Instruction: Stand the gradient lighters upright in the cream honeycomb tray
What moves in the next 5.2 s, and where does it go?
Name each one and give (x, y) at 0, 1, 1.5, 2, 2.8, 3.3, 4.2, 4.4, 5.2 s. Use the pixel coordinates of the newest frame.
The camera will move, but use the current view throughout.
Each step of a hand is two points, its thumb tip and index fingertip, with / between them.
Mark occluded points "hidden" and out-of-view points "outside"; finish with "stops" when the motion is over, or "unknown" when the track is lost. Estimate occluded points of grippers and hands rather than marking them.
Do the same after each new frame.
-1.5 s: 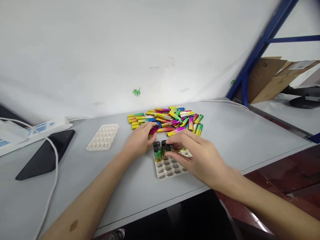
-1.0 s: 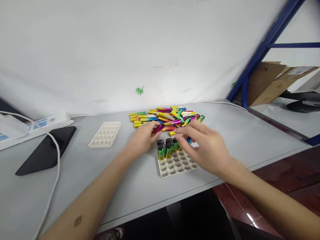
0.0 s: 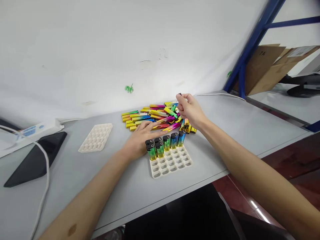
magenta-gold gradient lighter: (181, 101) (175, 111) (176, 111) (193, 103) (168, 147) stops
magenta-gold gradient lighter: hidden (159, 134) (155, 134) (153, 131) (153, 130) (155, 122) (178, 110) (182, 110) (180, 113)
red-gold gradient lighter: hidden hidden hidden hidden hidden (162, 126) (155, 133) stops
left hand: (156, 139)/(167, 132) (151, 140)/(155, 136) (151, 140)/(152, 136) (151, 135)/(157, 129) (155, 132)/(157, 127) (156, 126)/(153, 121) (155, 134)/(149, 137) (154, 135)/(154, 133) (152, 140)/(155, 134)
right hand: (175, 93)/(180, 99) (173, 101)/(177, 115) (174, 101)/(177, 115) (193, 95)/(190, 99) (170, 143)/(167, 138) (157, 120)/(158, 118) (175, 99)/(176, 107) (180, 100)/(181, 113) (178, 105)/(180, 114)

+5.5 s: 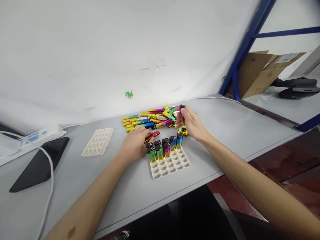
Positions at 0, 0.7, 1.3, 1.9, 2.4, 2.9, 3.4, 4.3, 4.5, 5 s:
magenta-gold gradient lighter: (182, 116) (175, 146) stops
red-gold gradient lighter: (153, 135) (152, 133) (153, 132) (155, 126) (184, 110) (184, 114) (183, 113) (181, 113) (195, 115) (181, 144)
left hand: (153, 138)/(153, 137) (151, 135)/(152, 137) (152, 133)/(153, 137) (154, 129)/(155, 127) (148, 131)/(150, 125) (145, 132)/(146, 126) (144, 131)/(144, 124) (147, 134)/(147, 129) (149, 134)/(148, 130) (149, 136)/(149, 133)
right hand: (180, 105)/(177, 112) (171, 153)/(179, 145) (181, 125)/(185, 129) (157, 127)/(158, 125) (181, 100)/(183, 105) (180, 104)/(182, 117) (180, 102)/(180, 118) (175, 111)/(175, 112) (195, 111)/(195, 113) (182, 148)/(183, 141)

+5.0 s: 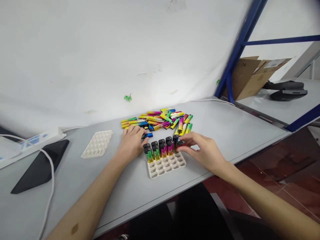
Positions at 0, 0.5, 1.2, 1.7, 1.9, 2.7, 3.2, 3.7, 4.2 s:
magenta-gold gradient lighter: (181, 125) (181, 125) (177, 122) (172, 111) (172, 115) (180, 117) (180, 117) (175, 113) (154, 156)
right hand: (178, 148)/(179, 141) (178, 146)/(184, 141) (177, 122)/(182, 124) (171, 112)/(169, 113) (168, 114)/(167, 114) (179, 109)/(179, 119) (178, 109)/(179, 119) (172, 112)/(173, 113) (154, 159)/(152, 149)

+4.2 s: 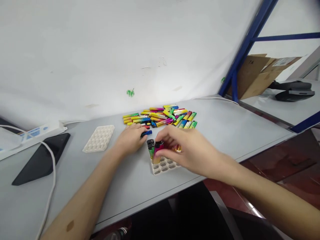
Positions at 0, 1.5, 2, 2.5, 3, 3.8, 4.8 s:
blue-gold gradient lighter: (146, 133) (184, 109) (179, 113) (179, 115) (179, 113) (186, 119) (161, 153)
left hand: (146, 136)/(147, 137) (144, 131)/(146, 129) (144, 132)/(145, 129) (144, 133)/(146, 128) (145, 132)/(145, 127) (142, 129)/(141, 122) (141, 130)/(140, 123)
right hand: (158, 154)/(157, 145) (187, 93)/(179, 107) (177, 107)/(179, 116) (176, 108)/(178, 117) (181, 100)/(174, 112) (187, 114)/(192, 105) (185, 111)/(190, 114)

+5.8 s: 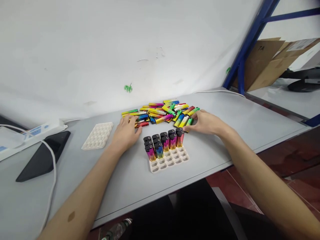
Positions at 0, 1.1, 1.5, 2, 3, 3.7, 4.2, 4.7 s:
green-gold gradient lighter: (189, 123) (191, 115) (195, 114) (197, 113) (191, 113) (166, 154) (174, 151) (172, 152)
right hand: (182, 129)/(193, 121) (189, 104)/(191, 120) (194, 101)/(196, 116) (195, 101)/(196, 113) (190, 105)/(188, 104) (168, 160)/(168, 160) (183, 144)/(190, 149) (177, 153)/(182, 147)

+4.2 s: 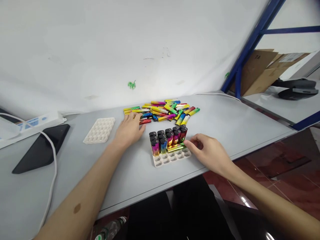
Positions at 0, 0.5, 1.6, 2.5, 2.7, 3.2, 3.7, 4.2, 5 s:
green-gold gradient lighter: (177, 147) (176, 146) (173, 142) (171, 143) stops
silver-gold gradient lighter: (185, 121) (185, 121) (185, 121) (189, 124) (189, 124) (193, 115) (190, 111) stops
right hand: (185, 141)/(190, 146) (181, 148)/(185, 143) (174, 147)/(175, 141) (182, 120)/(187, 120) (183, 121)/(188, 121) (190, 106)/(185, 107) (189, 97)/(185, 106) (190, 100)/(193, 113) (192, 101)/(189, 110)

